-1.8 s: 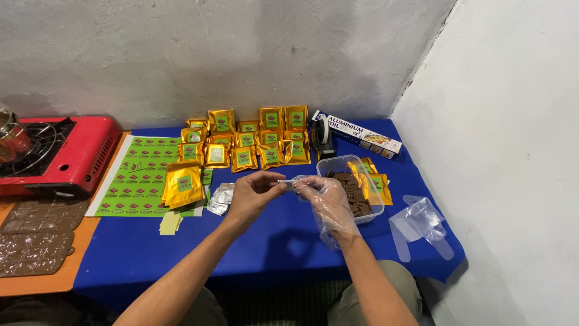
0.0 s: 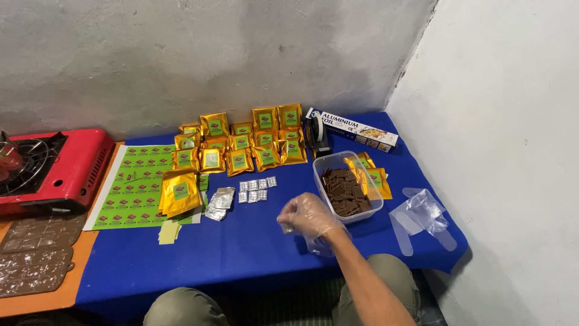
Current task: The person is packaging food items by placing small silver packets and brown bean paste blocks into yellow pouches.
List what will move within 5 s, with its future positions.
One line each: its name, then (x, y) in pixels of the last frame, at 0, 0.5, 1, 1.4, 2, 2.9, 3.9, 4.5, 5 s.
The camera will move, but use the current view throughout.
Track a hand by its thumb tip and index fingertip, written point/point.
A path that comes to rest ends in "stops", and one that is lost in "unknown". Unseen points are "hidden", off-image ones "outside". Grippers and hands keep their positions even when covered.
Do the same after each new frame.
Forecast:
small silver packet: (287, 227) (283, 204) (281, 198) (278, 194) (264, 183) (273, 185) (274, 182) (272, 181) (266, 182)
right hand: (281, 221)/(280, 221) (278, 195)/(279, 196) (282, 187)/(281, 189) (276, 183)/(276, 187) (258, 171)/(261, 187) (264, 171)/(268, 183) (272, 165)/(269, 170) (270, 164)/(264, 173) (259, 169)/(257, 178)

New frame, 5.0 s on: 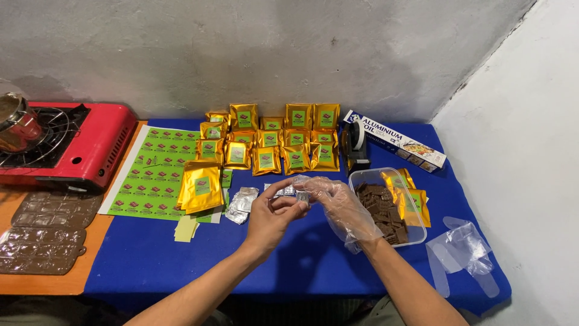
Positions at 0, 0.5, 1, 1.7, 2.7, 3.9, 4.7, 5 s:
left hand: (306, 205)/(295, 179) (307, 204)/(293, 176) (309, 209)/(301, 179) (311, 205)/(310, 185) (300, 193)/(298, 188) (307, 201)/(298, 179) (307, 197)/(305, 195) (306, 196)/(304, 195)
right hand: (299, 183)/(293, 192) (310, 183)/(296, 188) (300, 197)/(298, 196) (302, 196)/(303, 194) (299, 196)/(305, 189) (302, 203)/(300, 187) (306, 198)/(310, 195) (303, 195)/(306, 192)

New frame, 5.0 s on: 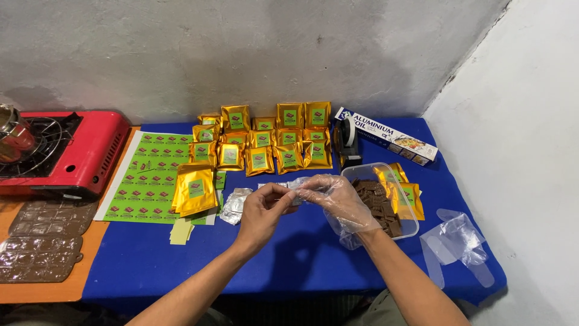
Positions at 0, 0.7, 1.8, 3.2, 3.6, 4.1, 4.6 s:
left hand: (296, 193)/(295, 193) (297, 195)/(295, 194) (297, 194)/(297, 195) (295, 193)/(293, 194) (291, 190)/(290, 191) (282, 188)/(279, 178) (309, 227)/(312, 224)

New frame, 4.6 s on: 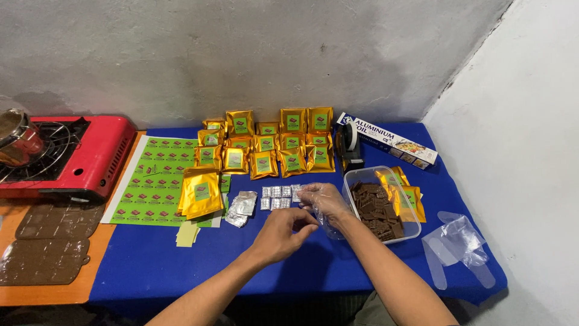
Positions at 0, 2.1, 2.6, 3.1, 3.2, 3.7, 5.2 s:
gold pouch with green label: (202, 193) (202, 193) (208, 192) (209, 191) (208, 191) (210, 192) (274, 211)
right hand: (298, 196)/(301, 192) (204, 204)/(224, 183) (217, 196)/(229, 186) (220, 190)/(227, 187) (215, 184)/(224, 181) (205, 189)/(220, 176) (278, 202)/(285, 204)

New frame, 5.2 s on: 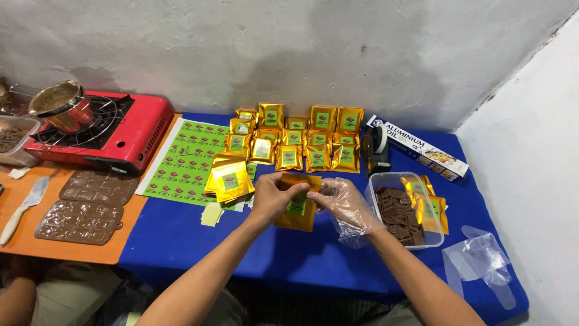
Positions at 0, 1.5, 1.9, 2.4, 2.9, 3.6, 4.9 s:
gold pouch with green label: (298, 203) (310, 203) (311, 205) (317, 202) (318, 179) (319, 193) (293, 185)
left hand: (308, 186)/(302, 182) (320, 191)/(314, 197) (320, 189)/(315, 196) (323, 193)/(322, 195) (311, 181)/(307, 178) (301, 169)/(304, 197) (285, 152)/(283, 160)
right hand: (302, 195)/(309, 197) (324, 194)/(332, 191) (329, 192)/(329, 189) (329, 186)/(332, 187) (334, 174)/(339, 177) (329, 193)/(321, 187) (284, 229)/(289, 194)

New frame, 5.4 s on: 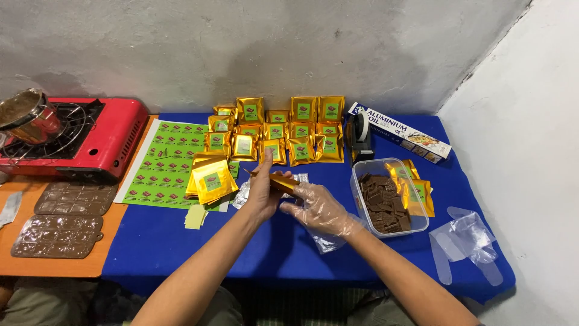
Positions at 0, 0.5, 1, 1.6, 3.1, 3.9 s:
small silver packet: (302, 194) (302, 194) (302, 194) (302, 194) (326, 162) (323, 169)
gold pouch with green label: (274, 181) (288, 165) (290, 176) (283, 171) (285, 176) (291, 178)
left hand: (268, 149)/(269, 164) (285, 156)/(269, 145) (295, 177)/(284, 169) (290, 171)/(278, 168) (282, 176)/(276, 172) (297, 177)/(287, 171)
right hand: (275, 204)/(284, 197) (311, 159)/(304, 167) (319, 158)/(303, 174) (333, 152)/(318, 164) (325, 159)/(328, 150) (321, 164)/(325, 156)

